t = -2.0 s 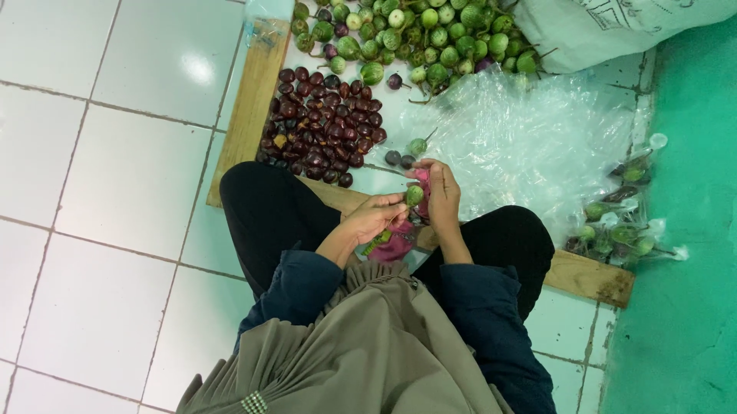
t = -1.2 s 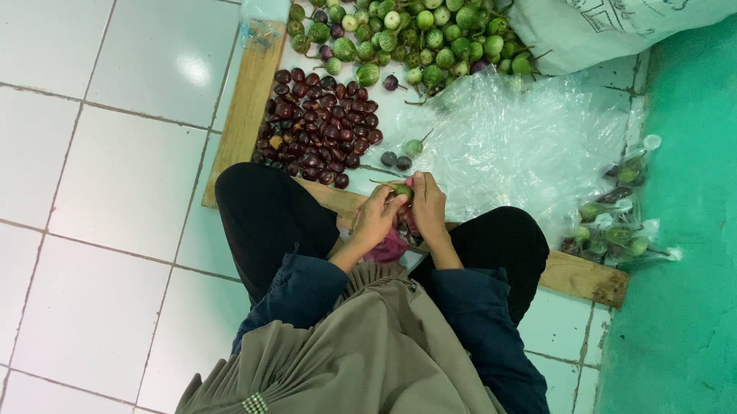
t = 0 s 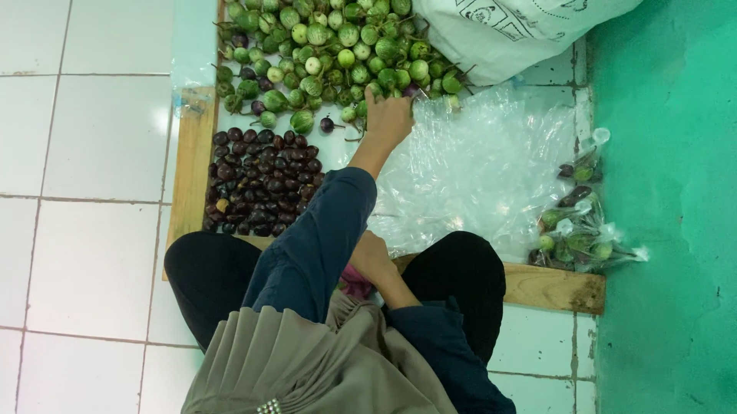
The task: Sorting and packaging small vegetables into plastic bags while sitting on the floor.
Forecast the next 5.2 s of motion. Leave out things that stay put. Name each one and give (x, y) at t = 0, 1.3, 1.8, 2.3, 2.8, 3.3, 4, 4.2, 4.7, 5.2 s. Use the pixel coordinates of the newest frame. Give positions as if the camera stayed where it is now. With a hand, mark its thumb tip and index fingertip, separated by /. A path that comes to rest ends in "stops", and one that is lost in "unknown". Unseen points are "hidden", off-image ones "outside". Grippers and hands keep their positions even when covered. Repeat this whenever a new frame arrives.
pink cloth: (357, 279) (331, 277) stops
small green eggplant: hidden (325, 206) (299, 192) hidden hidden hidden hidden hidden hidden hidden
clear plastic bag with eggplants: hidden hidden (295, 213) (243, 211) (179, 212) (202, 216) (167, 232) (158, 238) (135, 243) (142, 236)
left hand: (413, 121)/(406, 109) (315, 199)/(313, 208) (300, 197)/(297, 202) (234, 212)/(230, 216) (124, 206)/(128, 204) (54, 302)/(78, 178) (157, 289)/(168, 274) (148, 292)/(170, 277) (160, 298)/(174, 246) (192, 288)/(205, 265)
right hand: (339, 247)/(349, 250) (315, 219)/(334, 187) (304, 198)/(310, 198) (244, 181)/(266, 152) (217, 235)/(235, 173) (222, 187)/(225, 186) (194, 186)/(196, 192) (172, 197)/(178, 197) (135, 231)/(143, 227) (103, 240)/(115, 244)

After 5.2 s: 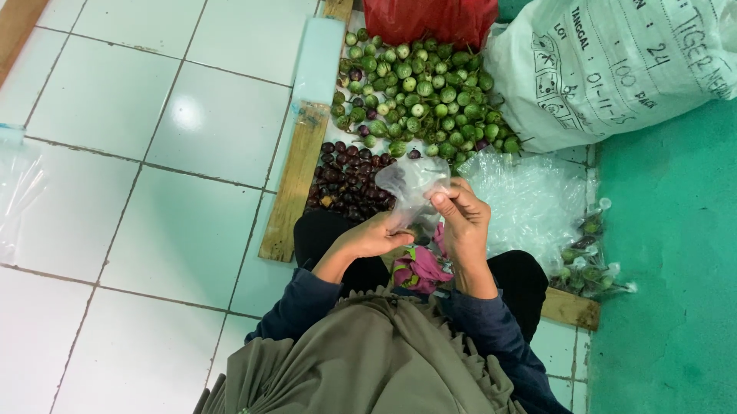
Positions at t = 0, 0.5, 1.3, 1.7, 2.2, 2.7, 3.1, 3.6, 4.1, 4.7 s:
clear plastic bag with eggplants: (411, 199) (406, 219) (422, 233) (421, 242) (403, 244) (406, 220) (410, 229) (417, 244) (422, 241) (425, 239)
left hand: (412, 243)/(413, 230) (422, 252)/(425, 252) (420, 253)/(411, 258) (422, 257)/(409, 261) (420, 239)/(416, 254) (413, 230)/(424, 239) (419, 239)/(425, 250) (408, 226)/(436, 239) (416, 238)/(421, 262) (426, 247)/(428, 267)
right hand: (432, 195)/(429, 199) (410, 214)/(414, 210) (464, 187)/(470, 186) (432, 211)/(435, 206) (423, 222)/(425, 212) (444, 208)/(454, 175) (427, 207)/(429, 194) (426, 221)/(426, 215) (431, 210)/(434, 209) (445, 193)/(446, 195)

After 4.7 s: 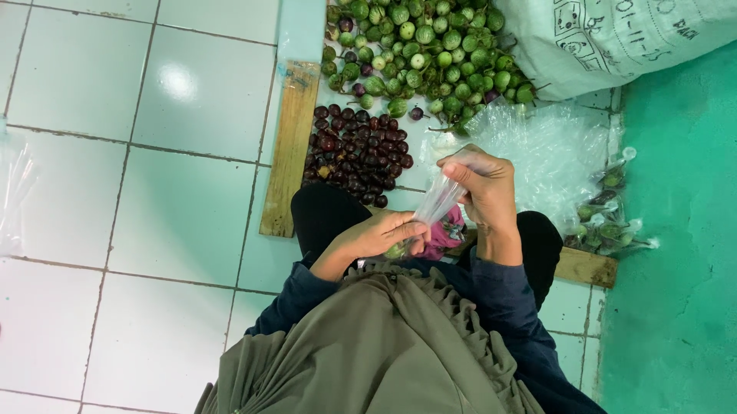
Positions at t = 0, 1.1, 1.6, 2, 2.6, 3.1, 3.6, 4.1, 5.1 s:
clear plastic bag with eggplants: (423, 216) (414, 216) (417, 217) (398, 249) (414, 243) (406, 225) stops
left hand: (424, 225)/(428, 245) (415, 223)/(417, 229) (415, 217)/(413, 234) (417, 235)/(407, 248) (415, 236)/(414, 241) (408, 207)/(417, 196) (405, 216)/(401, 209) (404, 220)/(398, 218) (399, 221)/(400, 214)
right hand: (443, 164)/(445, 165) (400, 216)/(403, 213) (464, 176)/(464, 175) (427, 234)/(407, 211) (431, 230)/(433, 243) (416, 208)/(410, 211) (410, 214)/(407, 212) (405, 219)/(407, 215) (402, 216)/(403, 205)

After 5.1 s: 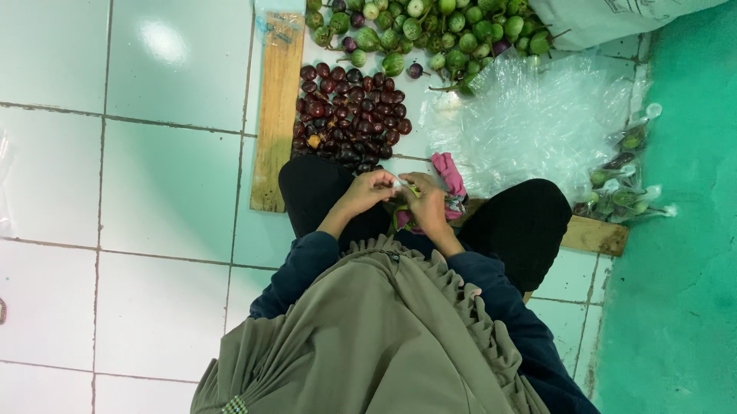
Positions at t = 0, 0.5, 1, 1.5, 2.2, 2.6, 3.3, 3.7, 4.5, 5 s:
pink cloth: (447, 186) (447, 186) (447, 186) (447, 186) (447, 186) (432, 203) (429, 196) (434, 183) (414, 162) (419, 203)
clear plastic bag with eggplants: (400, 193) (397, 192) (410, 200) (531, 184) (609, 185) (608, 153) stops
dark red round fruit: hidden hidden hidden hidden hidden hidden hidden (433, 161) (424, 167) (417, 171)
left hand: (395, 192)/(396, 184) (393, 184)/(392, 178) (417, 178)/(421, 177) (555, 201)/(582, 172) (534, 184)/(545, 173) (380, 156)/(388, 147) (412, 138)/(414, 135) (440, 167)/(441, 160) (416, 174)/(414, 161) (420, 173)/(415, 160)
right hand: (399, 187)/(399, 175) (394, 190)/(394, 178) (417, 185)/(419, 175) (566, 177)/(568, 170) (637, 184)/(640, 179) (448, 188)/(451, 182) (444, 185)/(448, 165) (450, 165)/(455, 152) (415, 165)/(412, 155) (428, 160)/(426, 162)

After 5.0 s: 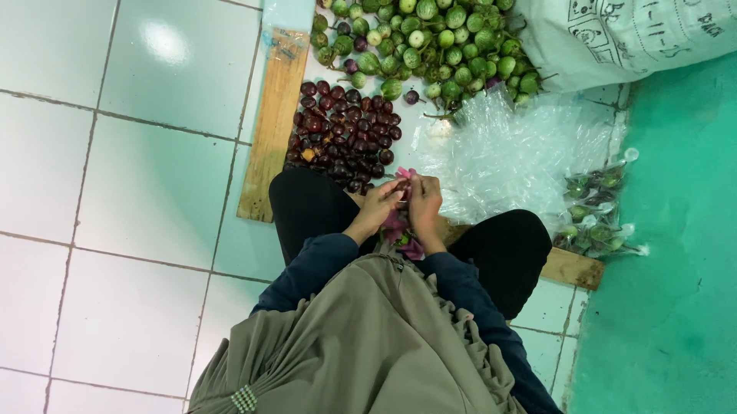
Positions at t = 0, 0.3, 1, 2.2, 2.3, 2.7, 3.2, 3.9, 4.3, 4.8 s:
pink cloth: (402, 219) (405, 183) (395, 177) (430, 181) (429, 189) (429, 226) stops
dark red round fruit: (402, 187) hidden hidden (416, 200) (417, 199) hidden hidden (396, 197) (387, 203) (397, 187)
small clear plastic bag: hidden hidden hidden hidden hidden hidden hidden (458, 157) (451, 158) (439, 178)
left hand: (405, 190)/(401, 176) (393, 175)/(401, 168) (381, 166)/(400, 167) (418, 177)/(426, 186) (430, 198)/(427, 193) (421, 225)/(418, 215) (417, 220)/(416, 209) (402, 185)/(404, 180) (394, 190)/(393, 184) (420, 187)/(420, 184)
right hand: (413, 177)/(411, 180) (400, 192)/(400, 182) (387, 189)/(386, 177) (426, 184)/(423, 180) (424, 192)/(422, 188) (462, 148)/(464, 141) (490, 116)/(501, 97) (455, 150)/(466, 132) (461, 156)/(463, 155) (456, 193)/(457, 187)

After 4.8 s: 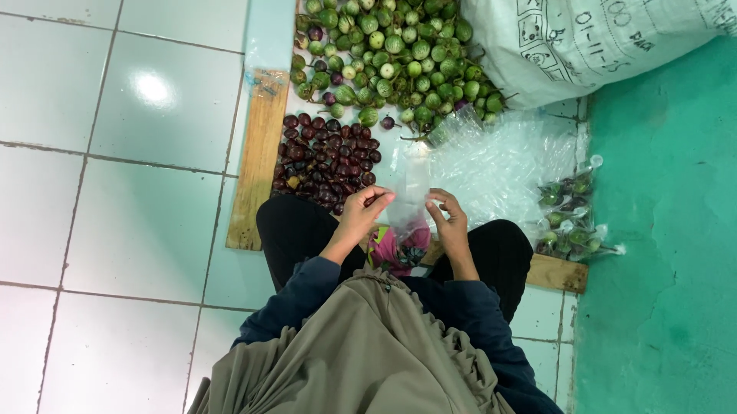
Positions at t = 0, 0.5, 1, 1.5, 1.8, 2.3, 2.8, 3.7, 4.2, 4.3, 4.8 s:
pink cloth: (398, 247) (398, 247) (398, 247) (398, 247) (398, 247) (398, 247) (398, 247) (392, 235) (395, 235) (400, 231) (400, 243)
dark red round fruit: (371, 201) (369, 211) (367, 218) (366, 224) (349, 223) hidden hidden hidden hidden hidden hidden
small clear plastic bag: (409, 190) (403, 200) (376, 196) (378, 212) (359, 198) (352, 185) (320, 191) (326, 197) stops
left hand: (392, 199)/(392, 197) (392, 211)/(392, 211) (377, 201)/(379, 203) (358, 215)/(360, 200) (346, 213)/(338, 192) (352, 205)/(341, 178) (292, 188)/(270, 163) (375, 189)/(376, 176) (373, 183)/(374, 179) (388, 185)/(384, 174) (400, 213)/(398, 207)
right hand: (427, 202)/(427, 197) (422, 199)/(417, 190) (398, 211)/(399, 212) (378, 225)/(378, 223) (366, 225)/(363, 221) (366, 216)/(359, 195) (336, 219)/(334, 202) (403, 228)/(403, 214) (406, 225)/(410, 208) (413, 217)/(417, 206) (401, 202)/(403, 202)

